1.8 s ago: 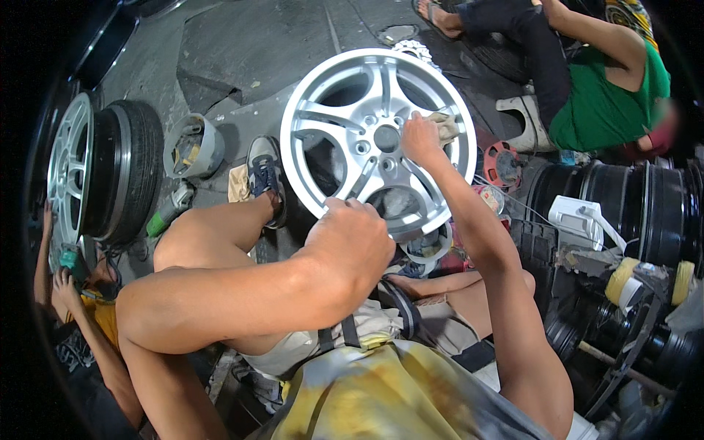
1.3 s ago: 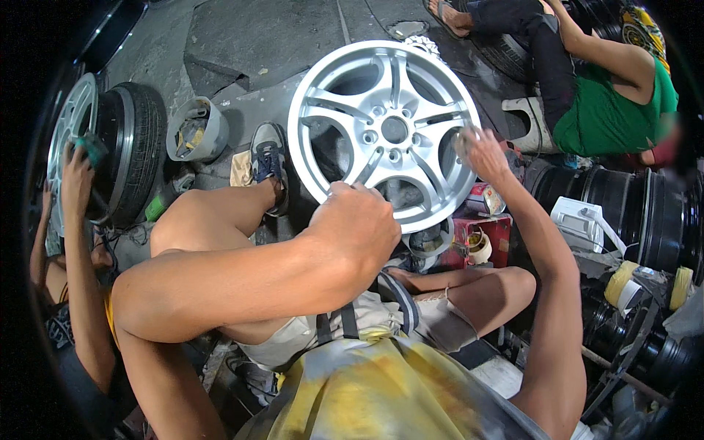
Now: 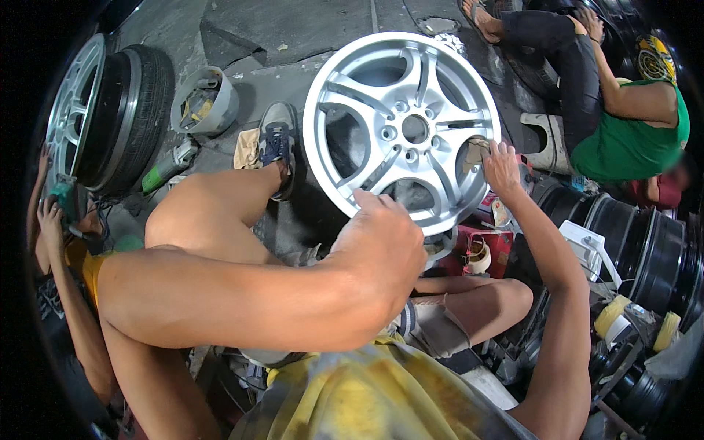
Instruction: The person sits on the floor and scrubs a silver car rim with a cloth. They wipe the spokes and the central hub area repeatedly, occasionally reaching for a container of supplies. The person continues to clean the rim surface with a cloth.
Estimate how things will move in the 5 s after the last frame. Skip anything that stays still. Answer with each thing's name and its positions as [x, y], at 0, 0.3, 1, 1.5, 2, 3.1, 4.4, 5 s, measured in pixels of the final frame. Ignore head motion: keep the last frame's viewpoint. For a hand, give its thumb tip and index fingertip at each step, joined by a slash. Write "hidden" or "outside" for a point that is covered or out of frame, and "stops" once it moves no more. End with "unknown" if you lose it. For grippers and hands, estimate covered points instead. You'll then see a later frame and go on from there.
beige wiping cloth: [476, 153] [479, 171] [466, 200] [436, 210] [469, 180] [415, 151] [438, 216] [436, 213]
left hand: [372, 263]/[366, 249] [362, 292]/[368, 252] [335, 290]/[352, 249] [359, 262]/[356, 254] [373, 258]/[373, 248] [369, 267]/[363, 256] [364, 272]/[360, 264] [370, 254]/[368, 240]
right hand: [487, 161]/[489, 159] [494, 175]/[487, 163] [477, 202]/[480, 200] [433, 223]/[439, 222] [473, 194]/[474, 188] [418, 160]/[423, 155] [448, 222]/[444, 213] [448, 224]/[442, 216]

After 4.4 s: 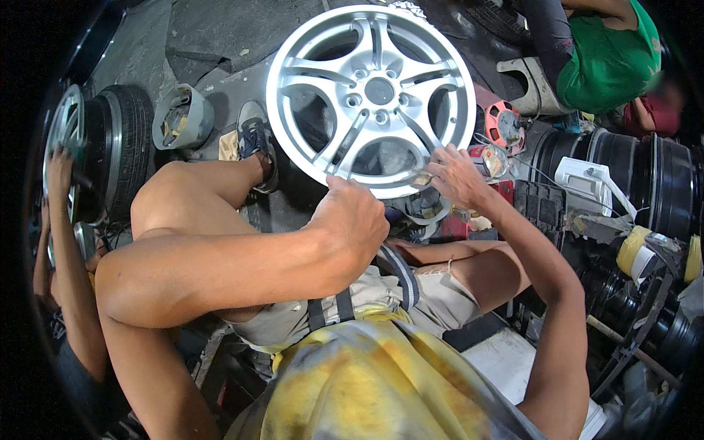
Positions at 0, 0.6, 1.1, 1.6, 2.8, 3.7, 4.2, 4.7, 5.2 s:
beige wiping cloth: [427, 176] [425, 173] [411, 170] [390, 179] [339, 176] [350, 144] [402, 153] [431, 182] [441, 82]
left hand: [346, 237]/[342, 230] [343, 214]/[340, 200] [323, 106]/[313, 86] [305, 113]/[290, 97] [318, 124]/[306, 102] [326, 98]/[318, 88] [313, 98]/[314, 68] [317, 114]/[316, 68] [329, 151]/[308, 134]
right hand: [439, 180]/[433, 171] [439, 182]/[431, 175] [420, 181]/[420, 181] [396, 191]/[399, 190] [342, 188]/[343, 180] [361, 147]/[365, 144] [421, 155]/[412, 153] [442, 167]/[429, 167] [436, 94]/[435, 80]

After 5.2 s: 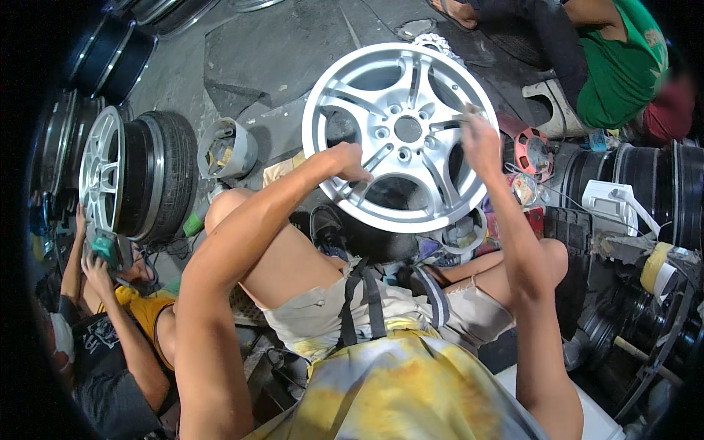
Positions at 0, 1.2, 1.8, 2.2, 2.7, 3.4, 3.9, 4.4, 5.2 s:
beige wiping cloth: [469, 115] [438, 150] [409, 136] [367, 136] [389, 148] [486, 197] [488, 168] [359, 47] [330, 152]
left hand: [369, 186]/[348, 169] [373, 193]/[369, 182] [366, 194]/[363, 183] [379, 174]/[375, 161] [372, 208]/[367, 190] [425, 122]/[406, 89] [435, 237]/[440, 199] [387, 250]/[386, 227] [372, 268]/[391, 250]
right hand: [465, 127]/[463, 114] [440, 155]/[439, 147] [416, 136]/[415, 130] [385, 139]/[385, 130] [396, 164]/[388, 153] [500, 202]/[495, 191] [480, 188]/[487, 166] [366, 77]/[358, 61] [326, 164]/[327, 155]

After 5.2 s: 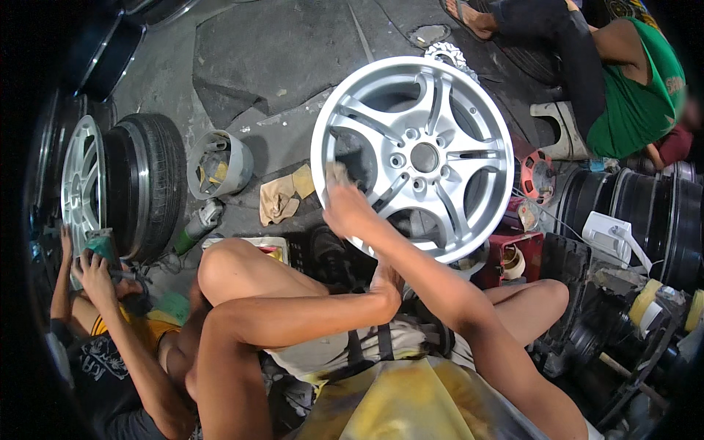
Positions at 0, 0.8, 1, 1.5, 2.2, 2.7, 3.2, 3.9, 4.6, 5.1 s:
beige wiping cloth: [336, 176] [341, 108] [324, 144] [327, 135] [448, 238] [399, 176] [496, 192] [424, 160] [359, 231] [436, 283]
left hand: [377, 297]/[395, 276] [395, 283]/[402, 259] [388, 293]/[403, 273] [388, 294]/[395, 267] [399, 239]/[386, 224] [378, 134]/[368, 133] [391, 202]/[397, 186] [389, 223]/[384, 190] [376, 177]/[369, 171] [406, 190]/[413, 177]
right hand: [331, 190]/[332, 178] [342, 105]/[341, 104] [323, 142]/[329, 141] [327, 142]/[331, 139] [464, 237]/[464, 231] [398, 192]/[394, 174] [500, 187]/[495, 178] [434, 181]/[434, 165] [363, 246]/[366, 238] [444, 286]/[444, 280]

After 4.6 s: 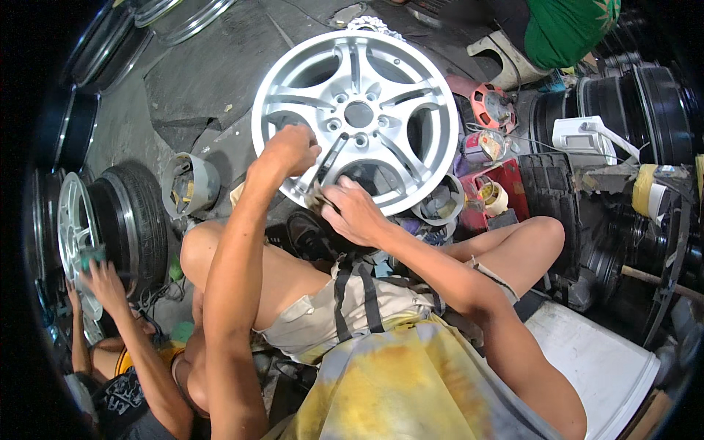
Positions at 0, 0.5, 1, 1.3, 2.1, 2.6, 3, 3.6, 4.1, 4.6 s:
beige wiping cloth: [318, 198] [411, 231] [410, 244] [427, 201] [460, 126] [461, 144] [462, 146] [386, 174] [365, 228] [381, 254]
dark grey sanding pad: hidden hidden [505, 229] [505, 229] [505, 229] [505, 229] [505, 229] [505, 229] [499, 258] [517, 244]
left hand: [319, 144]/[315, 142] [357, 151]/[361, 138] [374, 154]/[379, 149] [317, 91]/[312, 83] [313, 148]/[302, 143] [363, 157]/[361, 153] [379, 185]/[390, 167] [386, 169]/[400, 155] [362, 231]/[375, 216] [376, 259]/[383, 247]
right hand: [325, 212]/[327, 204] [419, 232]/[420, 227] [413, 243]/[412, 241] [433, 188]/[423, 191] [457, 128]/[460, 126] [457, 147]/[459, 140] [464, 151]/[464, 139] [566, 218]/[563, 210] [510, 245]/[517, 245] [487, 217]/[500, 201]

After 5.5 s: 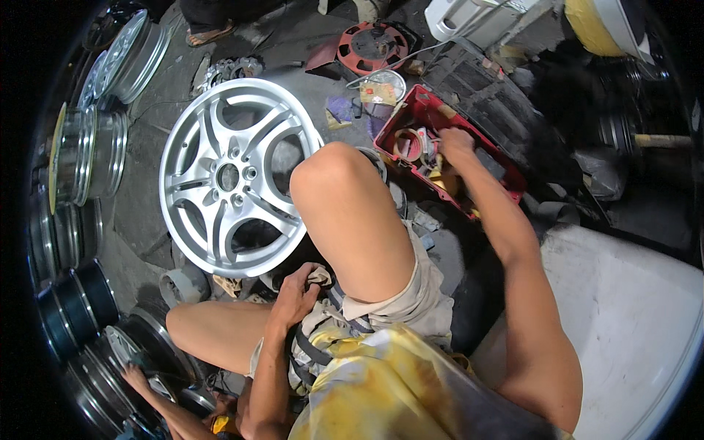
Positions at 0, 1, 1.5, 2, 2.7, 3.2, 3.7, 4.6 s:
beige wiping cloth: [320, 276] [323, 274] [318, 275] [319, 274] [322, 272] [322, 275] [298, 261] hidden
cream masking tape roll: [431, 148] [448, 140] [463, 155] [463, 155] [463, 155] [463, 155] hidden hidden
brown-cored tape roll: [407, 146] hidden hidden [428, 148] [420, 141] [429, 143] stops
small flat beige scraper: hidden hidden hidden hidden hidden hidden [422, 118] [430, 89]
left hand: [315, 285]/[320, 270] [320, 282]/[324, 267] [314, 284]/[319, 270] [316, 283]/[320, 269] [318, 281]/[323, 267] [319, 281]/[322, 267] [291, 269]/[304, 261] [342, 159]/[320, 126]
right hand: [442, 144]/[442, 138] [459, 135]/[457, 125] [407, 144]/[411, 138] [415, 132]/[420, 126] [439, 136]/[438, 130] [408, 132]/[413, 127] [429, 109]/[433, 108] [431, 65]/[442, 80]

